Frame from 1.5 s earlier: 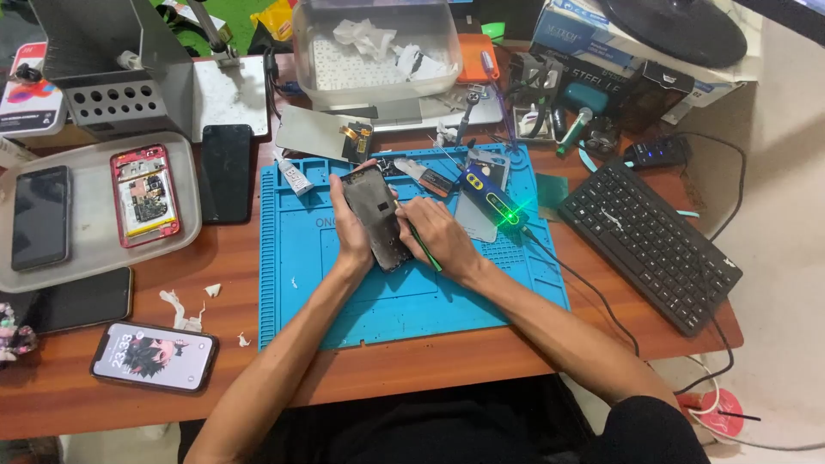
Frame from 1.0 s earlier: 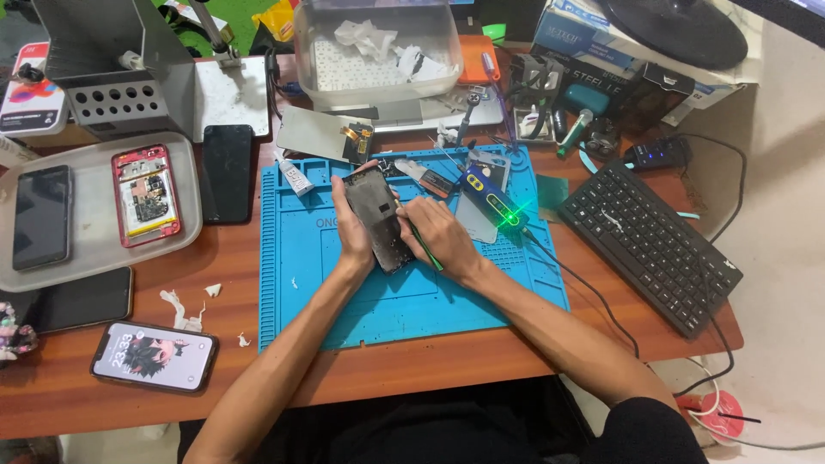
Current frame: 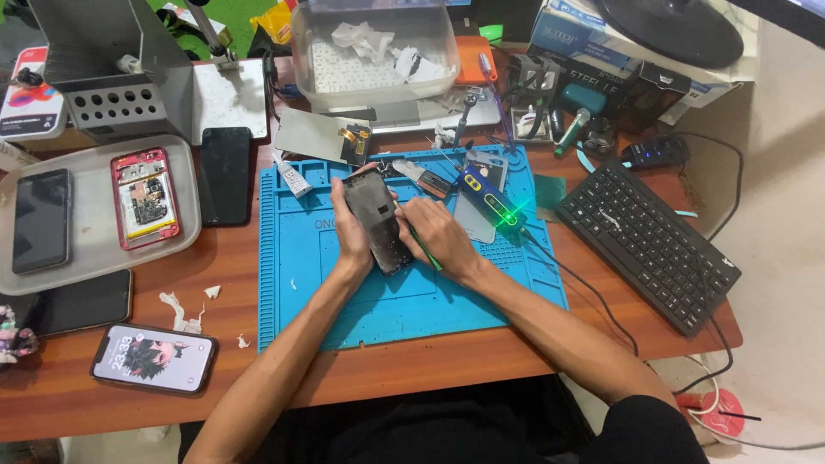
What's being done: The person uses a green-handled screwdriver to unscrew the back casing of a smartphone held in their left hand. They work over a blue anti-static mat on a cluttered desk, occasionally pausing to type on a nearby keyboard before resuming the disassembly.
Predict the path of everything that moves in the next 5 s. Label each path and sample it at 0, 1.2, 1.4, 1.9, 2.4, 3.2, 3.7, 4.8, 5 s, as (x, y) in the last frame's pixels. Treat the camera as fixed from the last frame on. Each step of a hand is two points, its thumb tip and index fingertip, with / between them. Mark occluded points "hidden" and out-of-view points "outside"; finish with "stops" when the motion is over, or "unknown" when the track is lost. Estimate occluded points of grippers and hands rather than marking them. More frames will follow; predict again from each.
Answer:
left hand: (331, 180)/(370, 158) (332, 177)/(388, 173) (332, 180)/(374, 161) (341, 177)/(392, 175) (320, 180)/(360, 160) (331, 181)/(373, 159) (342, 177)/(382, 162) (325, 179)/(369, 158) (318, 178)/(367, 161)

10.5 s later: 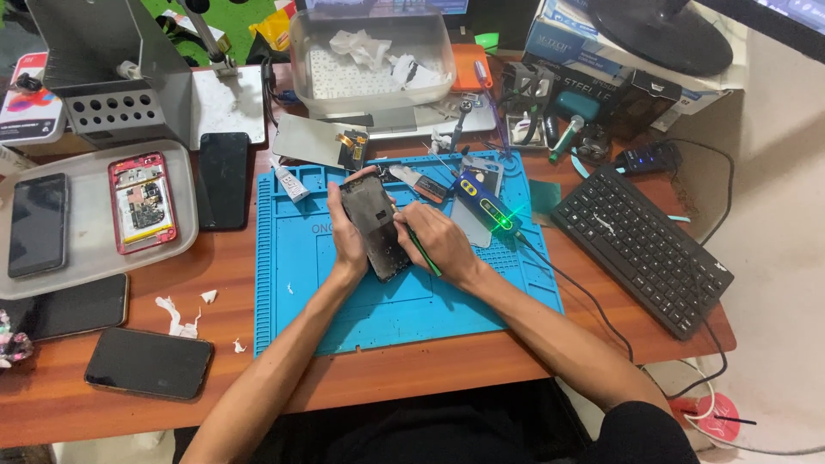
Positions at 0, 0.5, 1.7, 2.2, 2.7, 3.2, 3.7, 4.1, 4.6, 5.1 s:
left hand: (336, 182)/(367, 160) (343, 180)/(372, 161) (320, 182)/(367, 171) (325, 183)/(370, 172) (330, 186)/(373, 177) (330, 186)/(375, 174) (336, 186)/(381, 176) (331, 185)/(377, 175) (321, 185)/(365, 173) (326, 185)/(373, 173)

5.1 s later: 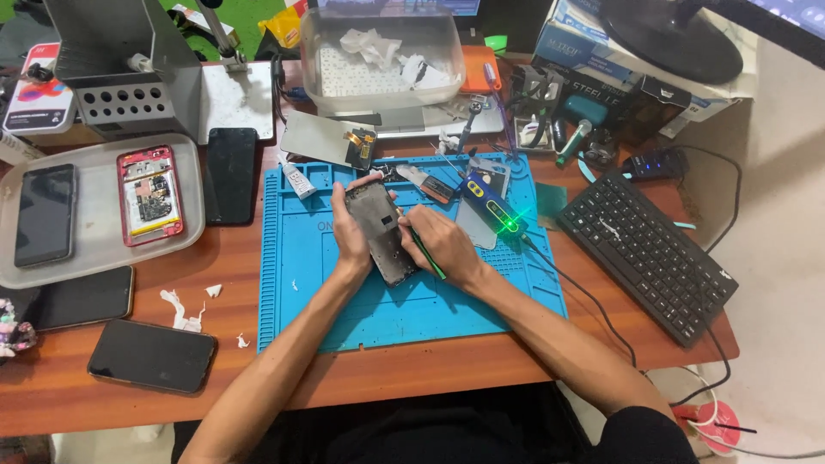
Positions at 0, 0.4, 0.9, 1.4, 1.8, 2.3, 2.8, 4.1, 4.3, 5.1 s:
gray smartphone frame: (380, 233) (381, 234) (374, 229) (369, 226) (369, 226) (371, 227) (378, 230) (399, 229) stops
green-handled screwdriver: (424, 251) (423, 251) (423, 254) (423, 252) (424, 251) (426, 252) (425, 248) (691, 264) (699, 267) (755, 299)
left hand: (333, 183)/(381, 172) (333, 183)/(383, 174) (327, 181)/(373, 171) (323, 180)/(365, 166) (321, 181)/(364, 167) (323, 182)/(366, 168) (330, 182)/(373, 172) (598, 217)/(618, 202) (606, 209)/(626, 196) (599, 221)/(629, 213)
right hand: (395, 228)/(403, 227) (396, 228)/(402, 226) (394, 233)/(398, 226) (396, 233)/(397, 225) (397, 231)/(398, 225) (397, 231)/(398, 226) (398, 227)/(400, 225) (681, 220)/(665, 238) (701, 223)/(685, 241) (753, 257)/(730, 274)

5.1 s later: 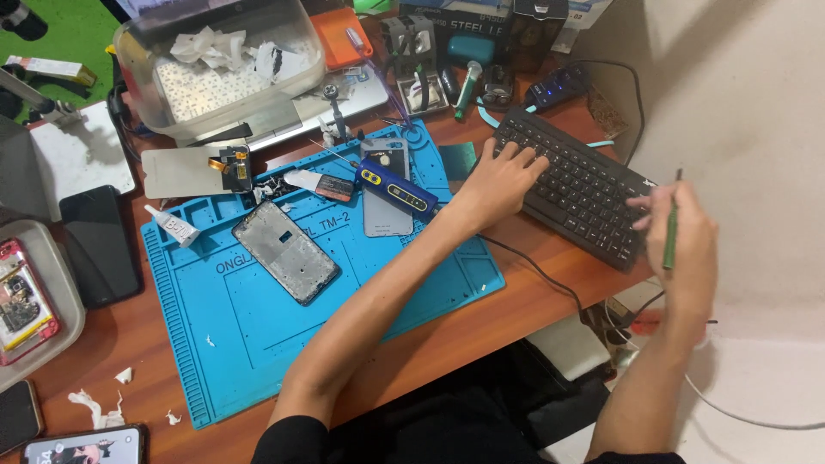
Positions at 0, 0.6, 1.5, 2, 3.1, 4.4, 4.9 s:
gray smartphone frame: (286, 253) (286, 253) (286, 253) (286, 253) (255, 243) stops
green-handled screwdriver: (672, 229) (684, 239) (569, 215) (350, 286) (328, 273) (332, 253) (335, 256)
left hand: (514, 176)/(542, 159) (514, 171)/(543, 158) (495, 191)/(518, 153) (257, 191)/(260, 180) (213, 189)/(228, 170) (194, 205)/(244, 171) (189, 208)/(242, 174)
right hand: (661, 186)/(646, 206) (674, 194)/(664, 223) (544, 164)/(533, 172) (300, 286)/(311, 262) (292, 298)/(293, 259) (294, 234)/(288, 228) (298, 239)/(293, 232)

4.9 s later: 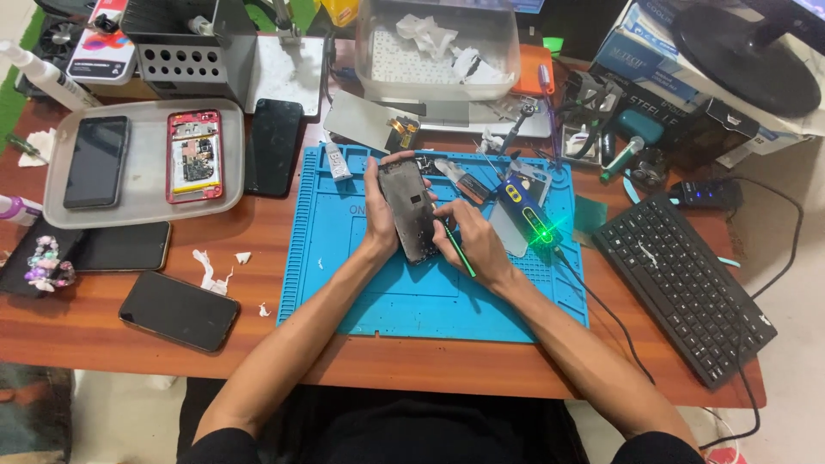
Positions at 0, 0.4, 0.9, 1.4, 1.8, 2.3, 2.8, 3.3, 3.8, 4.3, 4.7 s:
left hand: (368, 159)/(412, 150) (371, 159)/(414, 150) (375, 162)/(416, 154) (381, 165)/(423, 158) (371, 162)/(413, 154) (375, 165)/(416, 160) (372, 165)/(414, 159) (380, 167)/(421, 162) stops

